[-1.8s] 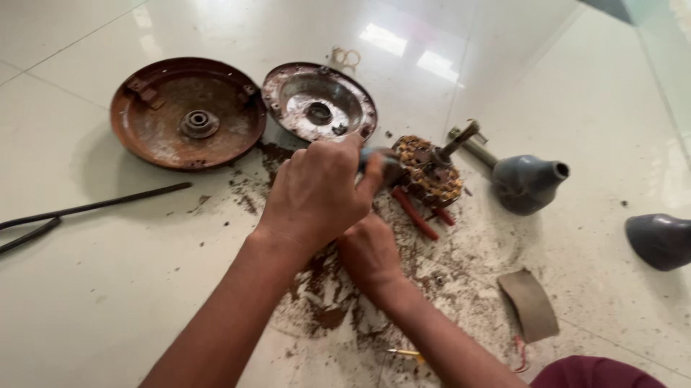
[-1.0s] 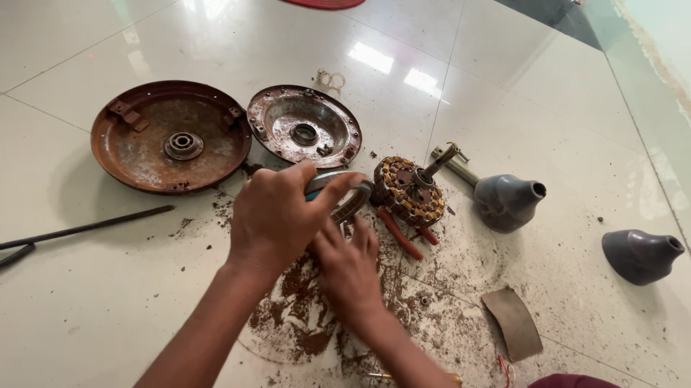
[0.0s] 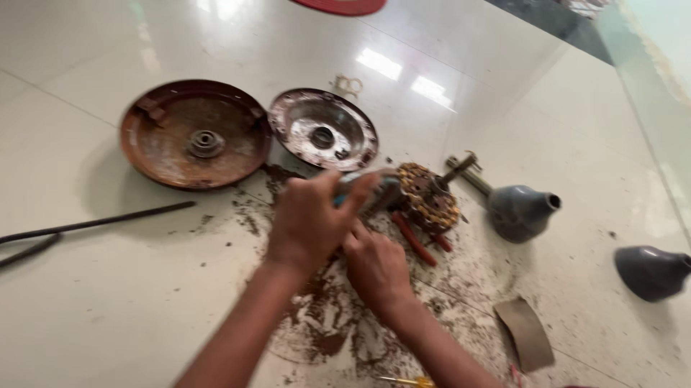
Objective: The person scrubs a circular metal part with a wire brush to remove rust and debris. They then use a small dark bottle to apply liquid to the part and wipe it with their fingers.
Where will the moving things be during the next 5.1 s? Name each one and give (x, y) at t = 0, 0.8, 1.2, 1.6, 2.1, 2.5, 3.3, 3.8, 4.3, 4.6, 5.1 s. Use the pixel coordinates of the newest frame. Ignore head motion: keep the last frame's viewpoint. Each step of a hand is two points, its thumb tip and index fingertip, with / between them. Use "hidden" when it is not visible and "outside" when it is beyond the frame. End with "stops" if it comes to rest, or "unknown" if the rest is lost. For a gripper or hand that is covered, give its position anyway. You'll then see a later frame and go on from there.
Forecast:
left hand: (371, 177)/(346, 215) (361, 180)/(339, 213) (356, 184)/(334, 217) (361, 188)/(332, 222) (357, 187)/(328, 217) (340, 186)/(331, 221) (347, 183)/(321, 218) (345, 178)/(330, 213) (336, 179)/(313, 219) (345, 188)/(320, 220) (327, 184)/(317, 225)
right hand: (348, 250)/(336, 237) (347, 254)/(324, 224) (347, 258)/(327, 226) (337, 256)/(327, 242) (305, 271)/(306, 265) (327, 264)/(322, 252) (298, 257)/(297, 255) (332, 256)/(328, 246) (353, 236)/(333, 206) (310, 249)/(308, 254) (355, 240)/(333, 212)

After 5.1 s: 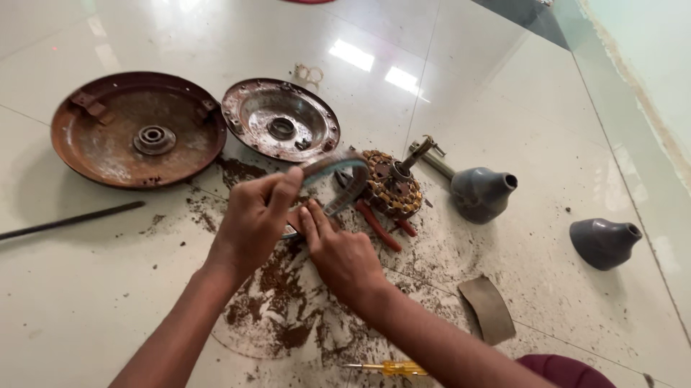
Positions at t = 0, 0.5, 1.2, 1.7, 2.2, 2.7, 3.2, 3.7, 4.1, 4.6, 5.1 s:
metal rotor ring with blue stripe: (318, 195) (308, 200) (312, 201) (310, 199) (314, 203) (315, 196) (316, 198) (307, 202) (304, 204) (299, 203) (326, 201)
small reddish-brown sandpaper piece: (297, 217) (319, 226) (333, 228) hidden hidden hidden hidden (289, 232) hidden hidden hidden
left hand: (291, 177)/(285, 220) (325, 176)/(291, 208) (323, 176)/(298, 217) (317, 175)/(293, 216) (325, 187)/(297, 223) (325, 185)/(289, 220) (320, 189)/(290, 223) (322, 178)/(301, 179) (321, 173)/(304, 193) (305, 164)/(286, 194) (339, 175)/(319, 204)
right hand: (327, 232)/(303, 206) (320, 251)/(301, 210) (332, 243)/(308, 218) (329, 239)/(309, 215) (306, 260)/(290, 235) (324, 236)/(302, 211) (286, 253)/(272, 255) (307, 255)/(300, 225) (292, 251)/(293, 224) (284, 270)/(272, 234) (322, 258)/(306, 241)

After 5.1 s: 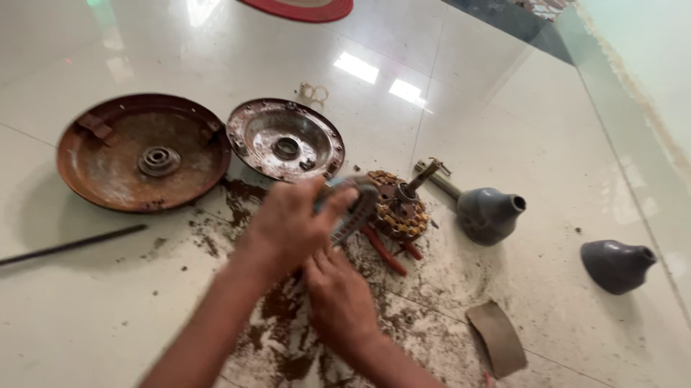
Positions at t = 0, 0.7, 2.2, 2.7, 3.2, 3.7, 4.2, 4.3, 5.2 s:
metal rotor ring with blue stripe: (329, 219) (317, 228) (323, 209) (292, 220) (327, 208) (324, 211) (319, 208) (311, 206) (323, 214)
left hand: (343, 193)/(323, 222) (313, 213)/(297, 237) (318, 182)/(311, 215) (292, 172)/(276, 204) (344, 195)/(317, 233) (315, 198)/(295, 239) (311, 203)/(287, 236) (300, 192)/(276, 228) (325, 199)/(302, 242)
right hand: (325, 276)/(309, 257) (261, 293)/(253, 280) (323, 246)/(306, 220) (278, 281)/(268, 250) (321, 233)/(311, 223) (291, 250)/(282, 230) (293, 264)/(283, 244) (291, 282)/(275, 245) (279, 298)/(305, 260)

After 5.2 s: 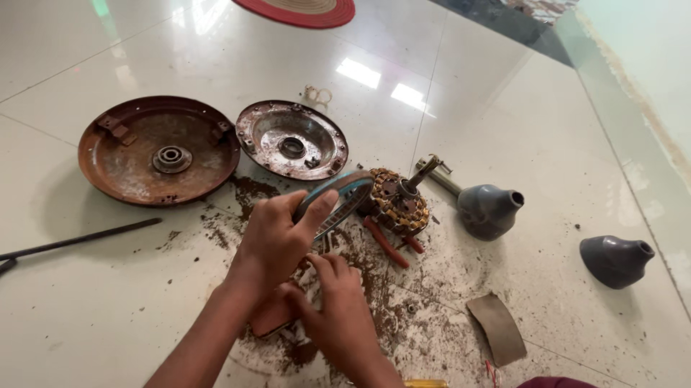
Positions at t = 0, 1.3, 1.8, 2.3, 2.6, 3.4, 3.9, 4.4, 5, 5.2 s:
metal rotor ring with blue stripe: (327, 210) (323, 215) (318, 210) (319, 211) (310, 208) (313, 210) stops
small reddish-brown sandpaper piece: (273, 311) (307, 280) (298, 268) (289, 255) (284, 248) (294, 238) hidden hidden hidden hidden
left hand: (330, 196)/(307, 238) (336, 195)/(305, 234) (325, 187)/(304, 227) (312, 184)/(293, 229) (290, 181)/(285, 226) (292, 185)/(268, 231) (296, 186)/(277, 237) (288, 185)/(276, 234) (301, 185)/(282, 236) (293, 183)/(279, 234)
right hand: (284, 293)/(309, 257) (300, 255)/(300, 262) (304, 265)/(306, 258) (293, 261)/(290, 225) (287, 250)/(284, 249) (283, 248)/(285, 237) (285, 241)/(288, 252) (280, 239)/(287, 238) (278, 238)/(276, 237) (288, 245)/(289, 245)

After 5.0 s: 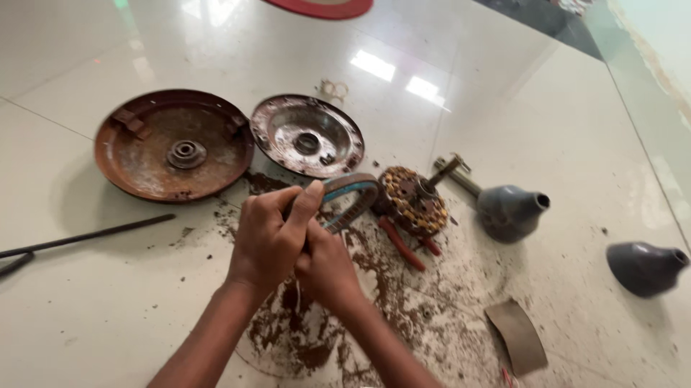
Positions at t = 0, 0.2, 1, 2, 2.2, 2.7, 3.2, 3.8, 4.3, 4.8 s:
metal rotor ring with blue stripe: (333, 210) (330, 208) (331, 208) (339, 204) (319, 212) (309, 217) (338, 215) (346, 208) stops
left hand: (315, 183)/(295, 234) (307, 180)/(292, 232) (307, 183)/(290, 231) (317, 182)/(303, 227) (285, 164)/(286, 204) (328, 175)/(299, 216) (349, 187)/(315, 230) (357, 186)/(318, 225) (353, 188)/(336, 226) (353, 188)/(332, 229)
right hand: (291, 235)/(289, 234) (301, 242)/(301, 242) (304, 251)/(300, 236) (303, 245)/(299, 243) (287, 254)/(292, 276) (330, 251)/(329, 240) (325, 273)/(328, 262) (325, 248)/(332, 251) (335, 259)/(321, 234) (321, 255)/(315, 254)

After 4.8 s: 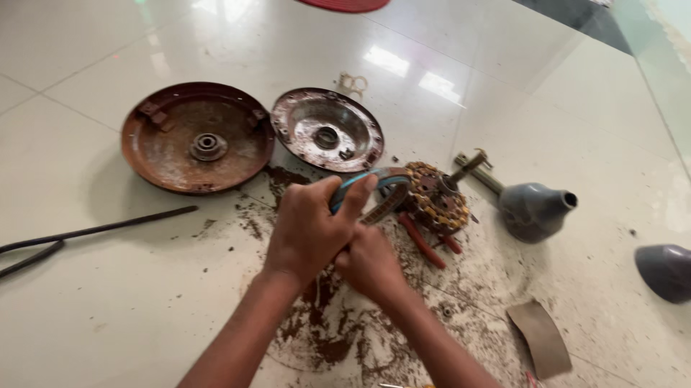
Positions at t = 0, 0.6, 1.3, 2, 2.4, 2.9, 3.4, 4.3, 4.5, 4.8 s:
metal rotor ring with blue stripe: (362, 204) (346, 206) (354, 209) (364, 203) (357, 202) (356, 209) (353, 237) (338, 210) (333, 211) (339, 212)
left hand: (372, 184)/(349, 225) (332, 167)/(335, 194) (366, 182)/(345, 212) (376, 183)/(363, 215) (352, 173)/(339, 210) (347, 180)/(335, 217) (331, 183)/(322, 221) (336, 180)/(320, 221) (328, 178)/(322, 214) (344, 178)/(318, 225)
right hand: (336, 251)/(330, 249) (355, 254)/(355, 242) (349, 271)/(341, 257) (367, 246)/(351, 222) (342, 268)/(337, 234) (323, 281)/(321, 273) (300, 294)/(295, 290) (346, 245)/(343, 218) (353, 241)/(346, 233) (326, 262)/(322, 248)

